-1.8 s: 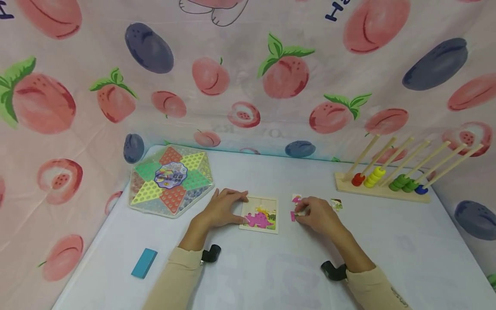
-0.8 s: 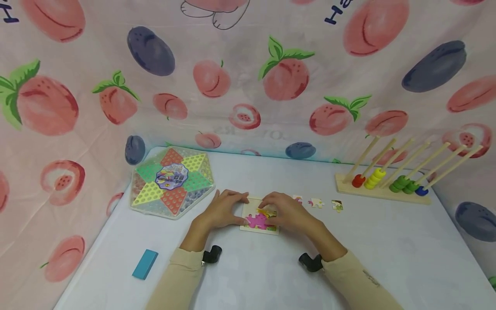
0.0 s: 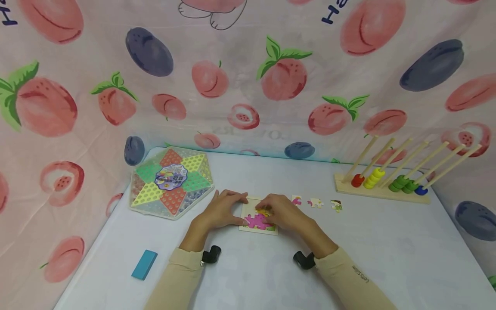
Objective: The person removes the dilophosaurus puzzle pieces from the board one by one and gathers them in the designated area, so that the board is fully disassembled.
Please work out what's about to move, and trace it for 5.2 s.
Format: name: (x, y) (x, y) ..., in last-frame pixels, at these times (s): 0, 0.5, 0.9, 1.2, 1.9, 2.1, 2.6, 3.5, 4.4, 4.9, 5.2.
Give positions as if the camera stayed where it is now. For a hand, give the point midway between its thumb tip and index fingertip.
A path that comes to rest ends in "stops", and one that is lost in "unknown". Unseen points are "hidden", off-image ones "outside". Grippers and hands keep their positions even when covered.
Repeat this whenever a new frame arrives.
pink and yellow cross-shaped puzzle piece: (260, 215) (261, 215) (262, 214) (262, 213) (262, 213) (264, 213) (267, 208) (293, 203) (314, 220) stops
right hand: (260, 215) (260, 214) (260, 214) (261, 213) (261, 213) (261, 213) (266, 208) (292, 200) (313, 220) stops

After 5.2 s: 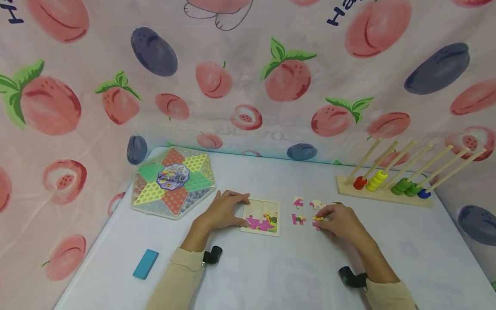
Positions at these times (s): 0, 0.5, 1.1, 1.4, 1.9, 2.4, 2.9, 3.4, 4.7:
right hand: (317, 221) (318, 221) (319, 221) (318, 216) (299, 209) (276, 219) (270, 223) stops

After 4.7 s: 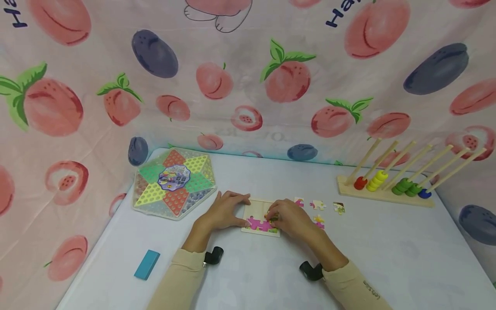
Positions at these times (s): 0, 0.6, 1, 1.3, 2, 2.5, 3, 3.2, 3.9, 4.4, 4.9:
yellow and green edge puzzle piece: (274, 217) (274, 216) (284, 205) (306, 200) (338, 214) (340, 222) stops
right hand: (269, 224) (269, 221) (280, 207) (300, 203) (337, 217) (343, 224) (342, 224) (341, 224) (341, 225) (343, 224) (338, 214)

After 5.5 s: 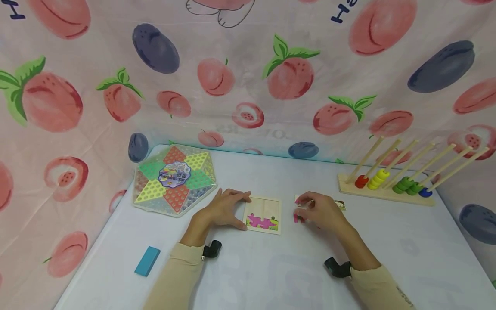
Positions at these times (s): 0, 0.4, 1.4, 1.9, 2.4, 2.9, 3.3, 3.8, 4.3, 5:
pink and green corner puzzle piece: (253, 221) (253, 221) (253, 222) (253, 222) (253, 221) (258, 218) (279, 212) (297, 231) (302, 240) (301, 239)
right hand: (297, 206) (267, 214) (254, 221) (255, 221) (255, 222) (258, 215) (278, 213) (297, 231) (301, 238) (300, 238)

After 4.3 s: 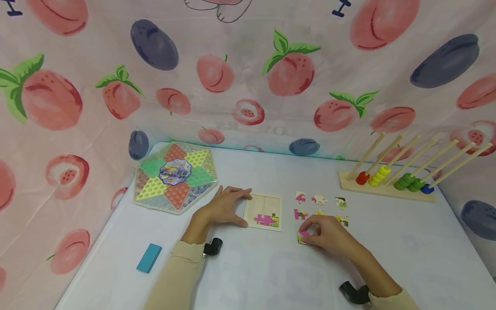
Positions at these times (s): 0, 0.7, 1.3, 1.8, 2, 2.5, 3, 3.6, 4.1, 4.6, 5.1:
right hand: (301, 236) (301, 235) (301, 235) (299, 231) (296, 225) (277, 212) (263, 218) stops

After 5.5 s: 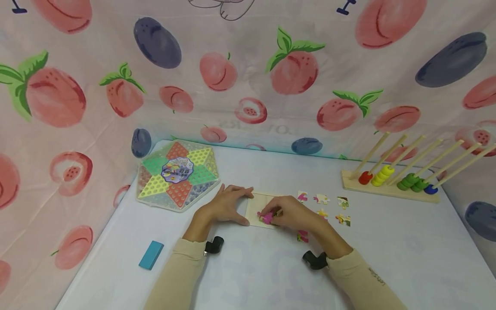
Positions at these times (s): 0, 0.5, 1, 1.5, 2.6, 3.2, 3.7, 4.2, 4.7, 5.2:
mostly pink edge puzzle piece: (267, 217) (288, 207) (318, 214) (328, 231) (328, 235) (328, 236) (328, 237) (328, 237) hidden hidden
right hand: (266, 219) (284, 212) (314, 216) (325, 233) (324, 237) (323, 237) (316, 220) (291, 213) (275, 223) (276, 224)

